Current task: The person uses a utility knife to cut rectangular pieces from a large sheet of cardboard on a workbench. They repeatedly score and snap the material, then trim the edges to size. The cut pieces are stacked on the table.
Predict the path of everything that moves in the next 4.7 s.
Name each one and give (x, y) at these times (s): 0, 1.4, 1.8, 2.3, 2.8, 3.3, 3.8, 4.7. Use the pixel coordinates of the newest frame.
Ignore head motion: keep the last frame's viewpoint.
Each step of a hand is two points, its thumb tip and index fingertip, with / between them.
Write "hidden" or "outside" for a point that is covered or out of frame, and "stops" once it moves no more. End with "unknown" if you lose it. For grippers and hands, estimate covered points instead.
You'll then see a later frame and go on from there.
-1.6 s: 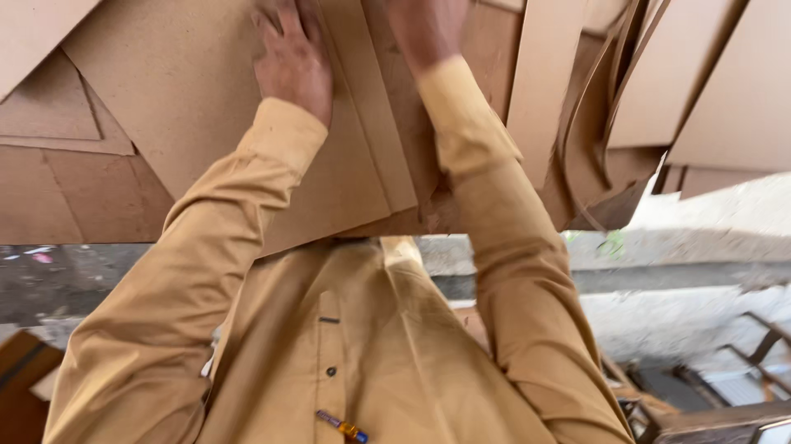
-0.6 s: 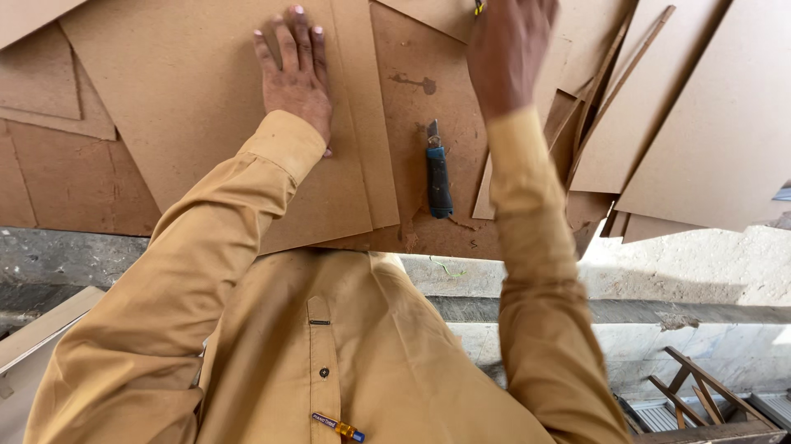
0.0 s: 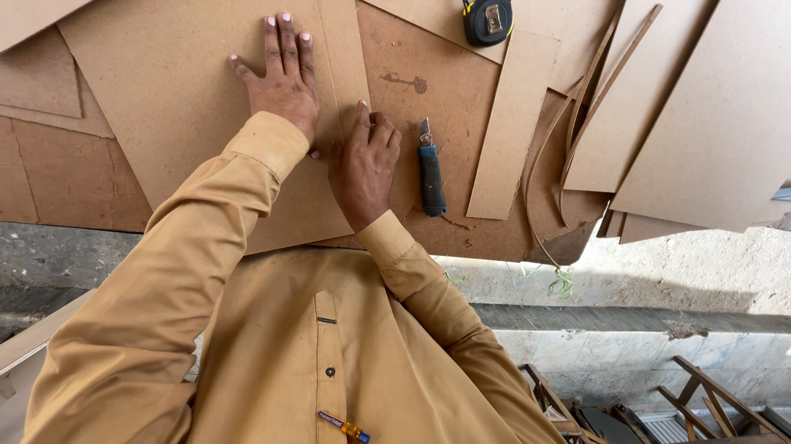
blue and black utility knife: (430, 173) (311, 49) (290, 34) (302, 74) (344, 228) (368, 281) (316, 44) (336, 227)
left hand: (318, 148)/(299, 32) (312, 160)/(302, 24) (306, 162)/(306, 30) (309, 162)/(307, 38) (323, 154)/(293, 83) (317, 157)/(281, 52) (312, 161)/(285, 18) (316, 154)/(288, 14)
right hand: (338, 143)/(366, 103) (333, 66)/(350, 18) (323, 49)/(335, 5) (331, 101)/(348, 54) (364, 255)/(373, 216) (374, 302)/(384, 265) (340, 70)/(356, 22) (360, 248)/(367, 209)

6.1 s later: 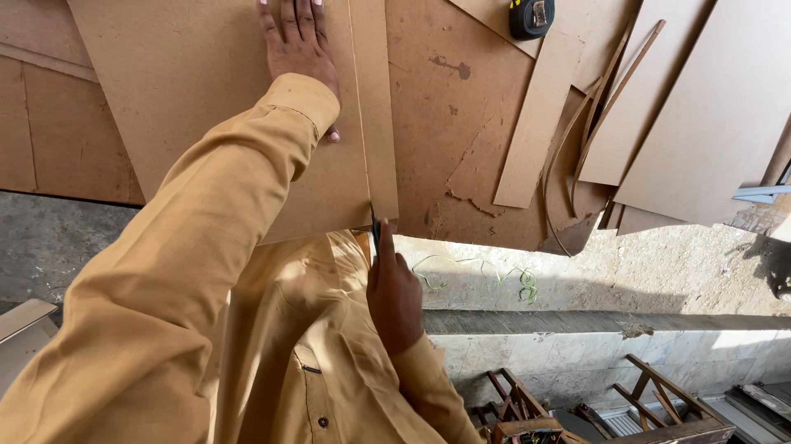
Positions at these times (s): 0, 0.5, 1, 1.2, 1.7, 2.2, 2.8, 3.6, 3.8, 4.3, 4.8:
blue and black utility knife: (376, 231) (360, 18) (355, 9) (354, 3) (385, 239) (379, 29) (366, 15) (397, 262) (412, 272) (398, 153) (401, 139)
left hand: (324, 144)/outside (327, 132)/(316, 2) (330, 134)/(317, 5) (331, 136)/(319, 11) (327, 150)/(317, 7) (331, 116)/(322, 10) (333, 114)/(331, 17) (345, 154)/(325, 14) (346, 150)/(326, 10) (342, 151)/(322, 10) (339, 151)/(320, 14)
right hand: (377, 258)/(389, 219) (364, 52)/(385, 4) (356, 40)/outside (361, 25)/outside (387, 271)/(401, 227) (375, 54)/outside (371, 33)/(377, 3) (395, 288)/(411, 251) (408, 297)/(427, 263) (397, 177)/(414, 163) (387, 163)/(407, 165)

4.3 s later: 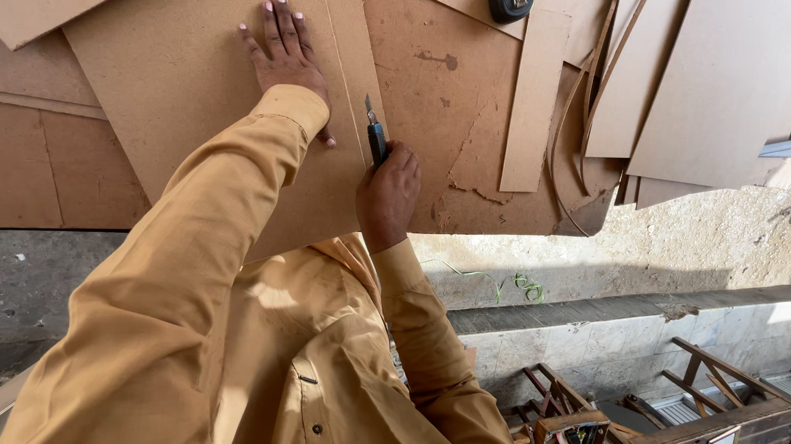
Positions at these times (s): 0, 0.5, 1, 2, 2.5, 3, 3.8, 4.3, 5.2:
blue and black utility knife: (376, 138) (381, 126) (530, 137) (336, 91) (382, 226) (403, 262) (395, 197) (405, 235) (375, 172)
rectangular cardboard sheet: (210, 105) (210, 105) (210, 105) (210, 105) (210, 105) (210, 105) (210, 105) (210, 105) (245, 140)
narrow cardboard strip: (352, 74) (355, 73) (490, 93) (474, 132) stops
left hand: (327, 143)/(292, 10) (324, 144)/(291, 14) (330, 148)/(295, 16) (315, 144)/(278, 21) (324, 152)/(279, 68) (324, 143)/(285, 83) (345, 154)/(348, 106) (370, 206)/(341, 106) (182, 164)/(148, 169)
right hand: (377, 162)/(393, 147) (369, 150)/(389, 151) (509, 144)/(535, 138) (342, 119)/(353, 77) (384, 253)/(395, 219) (406, 282)/(418, 249) (395, 228)/(410, 189) (408, 266)/(418, 231) (367, 184)/(375, 167)

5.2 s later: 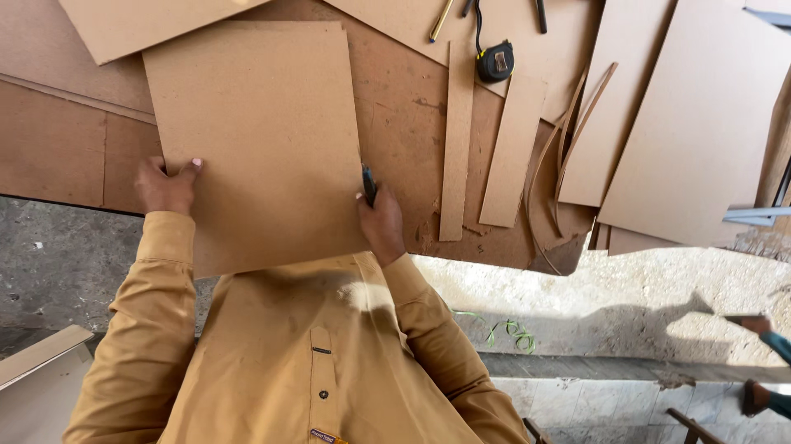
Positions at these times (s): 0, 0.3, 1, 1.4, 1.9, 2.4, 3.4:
blue and black utility knife: (368, 185) (435, 203) (567, 216) (542, 213) (589, 223) (444, 162) (405, 208)
rectangular cardboard sheet: (260, 148) (325, 159) (488, 118) (458, 121) (513, 130) (380, 121) (264, 96)
second rectangular cardboard sheet: hidden (186, 97) (266, 151) (282, 145) (196, 189) (229, 132) (271, 115)
left hand: (203, 163)/(174, 165) (247, 172)/(244, 179) (217, 181)/(182, 172) (232, 163)/(222, 163) (113, 205)/(110, 202) (172, 179)/(164, 179) (202, 73)/(165, 36)
right hand: (359, 194)/(369, 181) (415, 213)/(419, 216) (536, 215)/(548, 210) (515, 209)/(522, 210) (560, 221)/(563, 218) (422, 176)/(427, 174) (428, 199)/(415, 165)

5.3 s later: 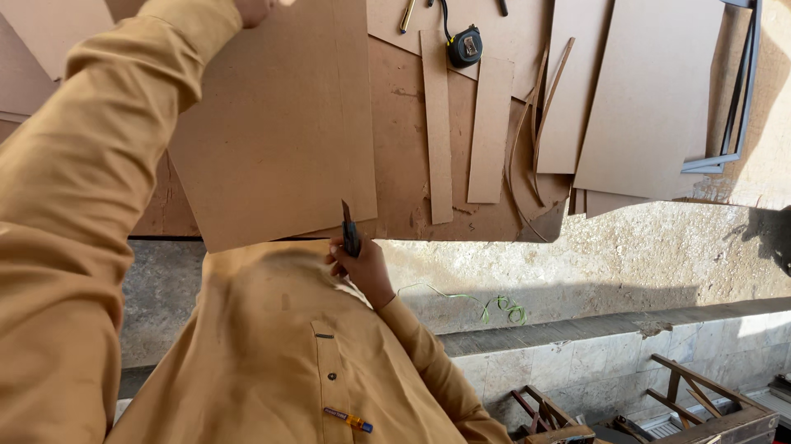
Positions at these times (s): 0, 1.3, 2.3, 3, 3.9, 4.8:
blue and black utility knife: (350, 234) (353, 209) (445, 187) (367, 88) (357, 62) (380, 157)
second rectangular cardboard sheet: (278, 123) (300, 126) (300, 146) (286, 155) stops
right hand: (336, 247)/(336, 239) (353, 221)/(358, 185) (426, 196)/(435, 182) (365, 105)/(378, 74) (361, 86)/(369, 56) (383, 178)/(391, 150)

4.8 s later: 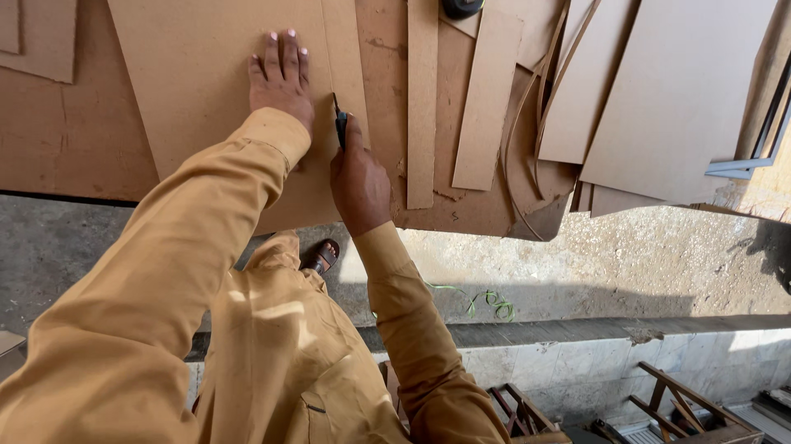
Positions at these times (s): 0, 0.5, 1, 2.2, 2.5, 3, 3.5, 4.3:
blue and black utility knife: (340, 126) (361, 240) (357, 109) (362, 265) (340, 62) (326, 17) (354, 217) (330, 23)
right hand: (343, 152)/(354, 118) (360, 265)/(374, 232) (356, 130)/(374, 94) (368, 284)/(376, 246) (342, 98)/(362, 56) (327, 33)/(334, 16) (360, 246)/(367, 208) (336, 34)/(338, 22)

